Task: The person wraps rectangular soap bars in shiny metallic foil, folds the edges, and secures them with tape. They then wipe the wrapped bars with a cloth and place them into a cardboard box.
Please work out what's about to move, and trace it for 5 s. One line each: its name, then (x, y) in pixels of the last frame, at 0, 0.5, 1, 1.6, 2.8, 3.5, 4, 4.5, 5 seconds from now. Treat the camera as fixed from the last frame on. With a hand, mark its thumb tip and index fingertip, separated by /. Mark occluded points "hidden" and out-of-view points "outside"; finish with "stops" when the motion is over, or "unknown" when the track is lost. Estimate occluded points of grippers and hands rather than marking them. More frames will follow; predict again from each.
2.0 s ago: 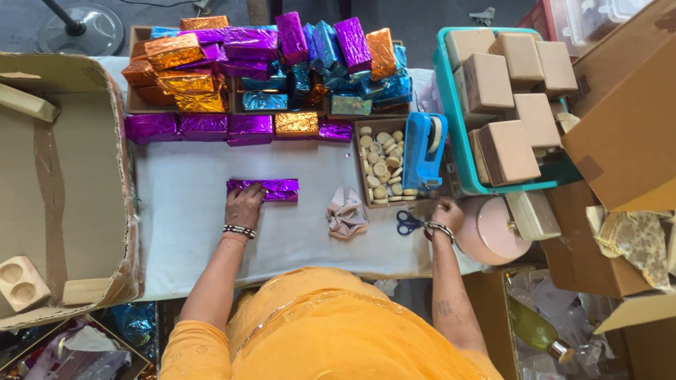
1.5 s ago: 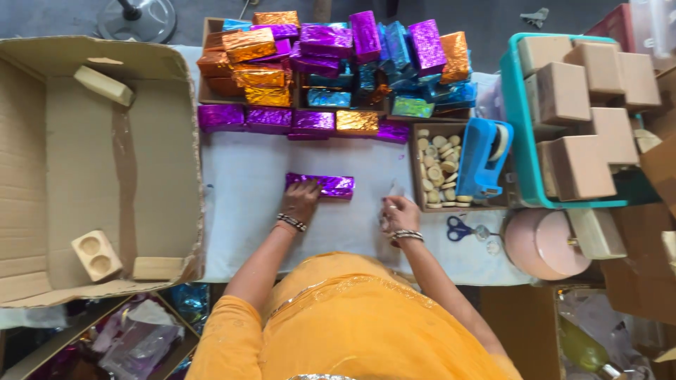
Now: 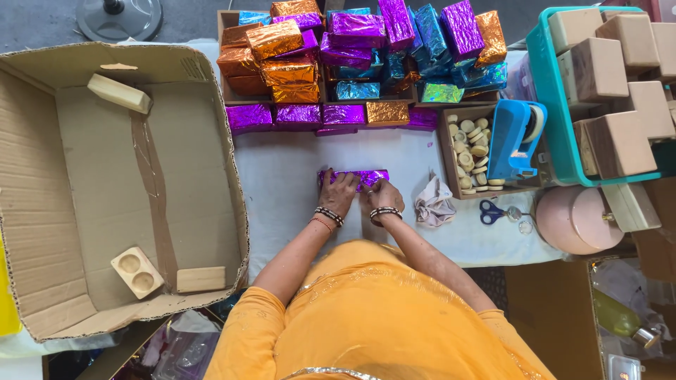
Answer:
right hand: (366, 189)/(375, 191) (392, 201)/(400, 205) (404, 220)/(405, 220) (488, 185)/(484, 184) (535, 170)/(532, 177) (526, 186)/(525, 192) (483, 195)/(482, 197) (370, 182)/(370, 187) (367, 181)/(371, 188)

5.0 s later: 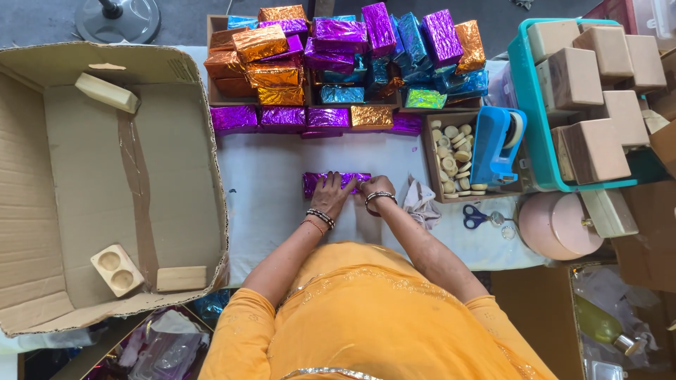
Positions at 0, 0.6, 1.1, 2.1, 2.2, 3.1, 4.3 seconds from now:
purple foil-wrapped bar: (337, 184) (337, 183) (341, 182) (350, 186) stops
left hand: (342, 188)/(353, 175) (340, 188)/(354, 176) (339, 196)/(347, 176) (329, 209)/(328, 203) (327, 208)/(324, 196) (340, 214)/(341, 195) (339, 215)/(340, 194)
right hand: (360, 182)/(364, 189) (359, 188)/(366, 203) (376, 202)/(383, 217) (355, 212)/(348, 193) (357, 213)/(348, 194) (528, 166)/(535, 164) (510, 182)/(507, 183)

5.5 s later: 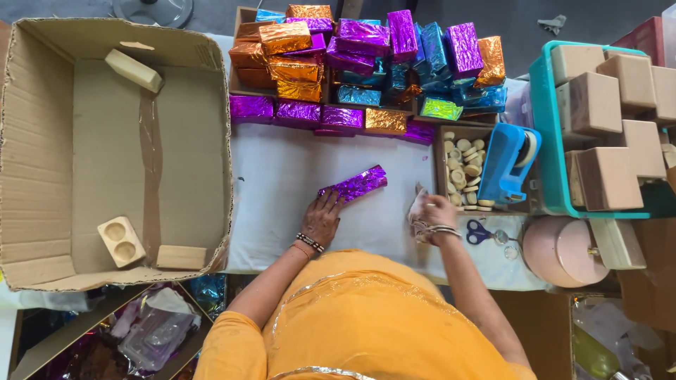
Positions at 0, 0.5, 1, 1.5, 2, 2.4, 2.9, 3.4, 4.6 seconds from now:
purple foil-wrapped bar: (353, 186) (355, 186) (354, 188) (355, 187) (360, 187) (370, 182) (366, 192) stops
left hand: (338, 219)/(342, 197) (335, 218)/(341, 200) (333, 204)/(339, 192) (340, 206)/(338, 194) (349, 205)/(344, 173) (359, 204)/(349, 174) (358, 197)/(354, 177) (359, 192)/(359, 183) (363, 190)/(364, 185)
right hand: (425, 204)/(424, 198) (345, 198)/(351, 201) (345, 200)/(351, 203) (347, 206)/(357, 216) (371, 203)/(368, 205) (372, 188)/(381, 175) (368, 200)/(373, 179) (375, 196)/(379, 186) (372, 194)/(372, 186)

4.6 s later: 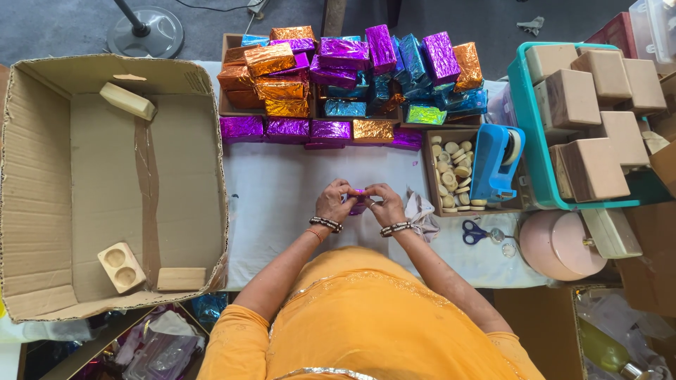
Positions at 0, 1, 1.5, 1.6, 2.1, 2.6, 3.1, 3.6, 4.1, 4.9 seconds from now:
right hand: (365, 202)/(364, 193) (366, 207)/(363, 198) (368, 207)/(364, 199) (368, 206)/(364, 197) (373, 209)/(363, 198) (373, 212)/(363, 198) (458, 191)/(457, 185) (502, 179)/(502, 183) (501, 199)/(502, 201) (506, 219)/(509, 220)

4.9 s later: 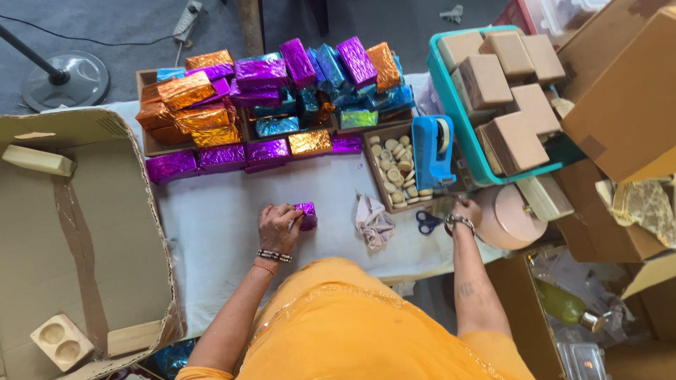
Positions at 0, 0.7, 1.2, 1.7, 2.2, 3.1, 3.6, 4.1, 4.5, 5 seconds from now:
left hand: (302, 216)/(301, 213) (307, 213)/(305, 213) (309, 216)/(304, 208) (310, 218)/(307, 206) (308, 217)/(306, 202) (292, 219)/(287, 205) (288, 220)/(300, 213) (300, 206)/(297, 190) (302, 200)/(302, 197) (298, 220)/(294, 208)
right hand: (457, 201)/(459, 201) (312, 205)/(315, 211) (314, 208)/(320, 218) (314, 211)/(323, 222) (314, 212)/(325, 221) (318, 211)/(320, 201) (314, 223)/(316, 201) (312, 224)/(315, 203) (314, 226)/(317, 205) (312, 227)/(316, 199)

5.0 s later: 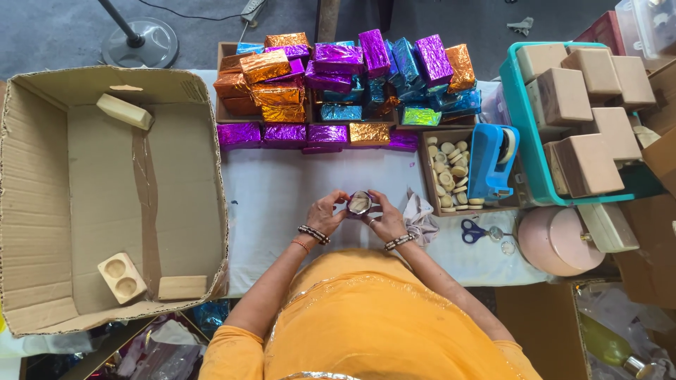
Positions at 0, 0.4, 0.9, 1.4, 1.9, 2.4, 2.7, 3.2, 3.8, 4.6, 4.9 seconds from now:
right hand: (361, 219)/(368, 193) (369, 211)/(369, 199) (371, 209)/(367, 200) (372, 214)/(370, 197) (371, 216)/(371, 197) (367, 210)/(364, 200) (365, 207)/(364, 198) (367, 210)/(361, 195) (364, 207)/(366, 199) (365, 215)/(363, 209) (370, 215)/(363, 207)

